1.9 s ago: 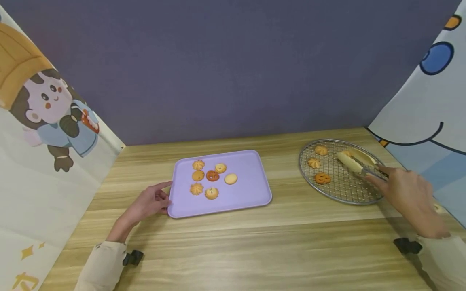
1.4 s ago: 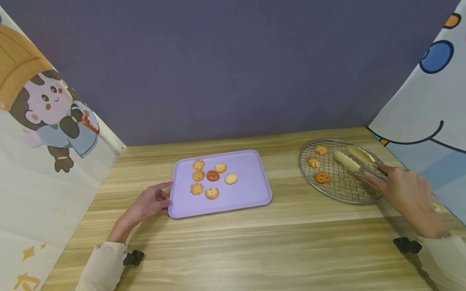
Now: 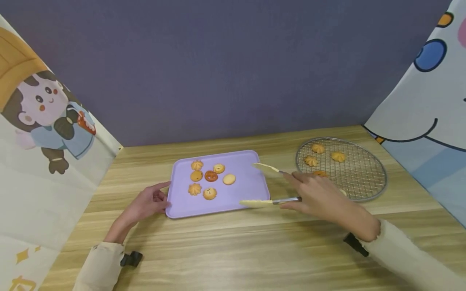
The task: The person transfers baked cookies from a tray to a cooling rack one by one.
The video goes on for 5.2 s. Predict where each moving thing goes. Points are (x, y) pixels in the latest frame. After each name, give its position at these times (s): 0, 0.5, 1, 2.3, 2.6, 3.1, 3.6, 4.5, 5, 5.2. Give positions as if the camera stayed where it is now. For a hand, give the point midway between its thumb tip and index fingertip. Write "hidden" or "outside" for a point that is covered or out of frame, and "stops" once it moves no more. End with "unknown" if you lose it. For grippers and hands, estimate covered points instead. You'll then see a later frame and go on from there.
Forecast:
yellow-tipped metal tongs: (280, 188) (255, 186) (250, 184) (259, 181) (266, 182) (280, 183) (297, 183) (340, 169) (350, 171) (351, 171)
plain pale round cookie: (229, 179) (229, 179) (229, 179) (234, 177) (239, 176) (250, 175) (266, 173) (311, 156) (324, 160) (325, 161)
right hand: (284, 191) (261, 187) (255, 186) (266, 184) (272, 184) (286, 186) (305, 187) (345, 173) (358, 174) (360, 176)

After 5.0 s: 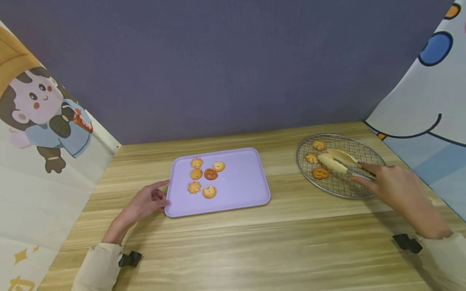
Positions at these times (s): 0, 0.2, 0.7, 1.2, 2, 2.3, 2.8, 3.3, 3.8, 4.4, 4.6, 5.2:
yellow-tipped metal tongs: (352, 168) (353, 169) (353, 170) (349, 168) (305, 170) (280, 172) (259, 168) (245, 166) (240, 167) (242, 168) (243, 167) (249, 167)
right hand: (360, 172) (362, 173) (363, 174) (358, 174) (310, 174) (288, 175) (264, 169) (250, 167) (244, 170) (246, 170) (247, 170) (254, 169)

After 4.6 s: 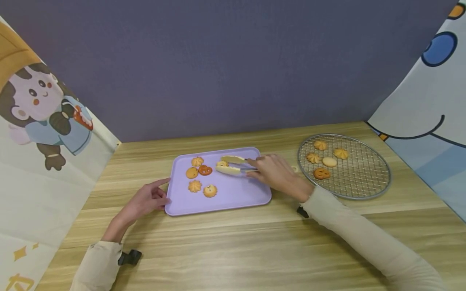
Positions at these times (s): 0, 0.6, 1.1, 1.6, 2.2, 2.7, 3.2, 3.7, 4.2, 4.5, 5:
yellow-tipped metal tongs: (244, 167) (250, 166) (275, 168) (313, 166) (354, 160) (370, 163) (381, 165) (387, 167) (387, 167) (386, 165) (372, 159)
lion-face cookie: (222, 165) (226, 164) (247, 163) (282, 155) (323, 147) (341, 150) (355, 152) (360, 155) stops
right hand: (248, 169) (256, 168) (283, 171) (322, 172) (363, 168) (382, 170) (394, 171) (399, 173) (400, 173) (399, 170) (381, 164)

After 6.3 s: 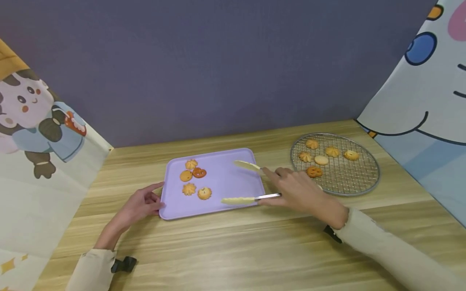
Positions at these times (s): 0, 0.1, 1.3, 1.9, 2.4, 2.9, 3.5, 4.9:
yellow-tipped metal tongs: (260, 184) (256, 186) (229, 192) (230, 190) (243, 186) (266, 181) (299, 177) (368, 179)
lion-face cookie: (205, 193) (205, 193) (205, 191) (203, 190) (212, 184) (235, 176) (267, 168) (337, 164)
right hand: (263, 187) (258, 188) (232, 194) (233, 193) (247, 188) (271, 185) (304, 181) (377, 183)

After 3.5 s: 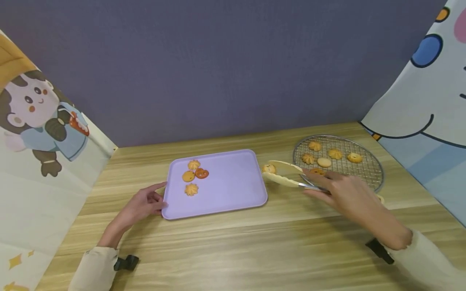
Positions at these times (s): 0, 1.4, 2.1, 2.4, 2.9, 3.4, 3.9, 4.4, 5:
yellow-tipped metal tongs: (301, 179) (372, 182) (381, 182) (380, 182) (361, 180) (319, 177) (269, 189) (236, 195) (218, 195)
lion-face cookie: (269, 170) (340, 166) (348, 168) stops
right hand: (306, 183) (380, 186) (392, 185) (390, 184) (368, 185) (323, 183) (273, 192) (240, 200) (221, 196)

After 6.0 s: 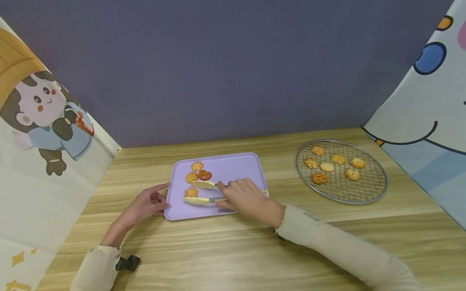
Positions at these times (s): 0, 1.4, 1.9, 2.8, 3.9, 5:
yellow-tipped metal tongs: (215, 194) (254, 193) (289, 191) (342, 193) (369, 201) (333, 192)
golden swirl cookie: (191, 193) (227, 189) (260, 184) (307, 178) (336, 186) (337, 189)
right hand: (218, 196) (261, 196) (295, 194) (349, 199) (379, 206) (338, 197)

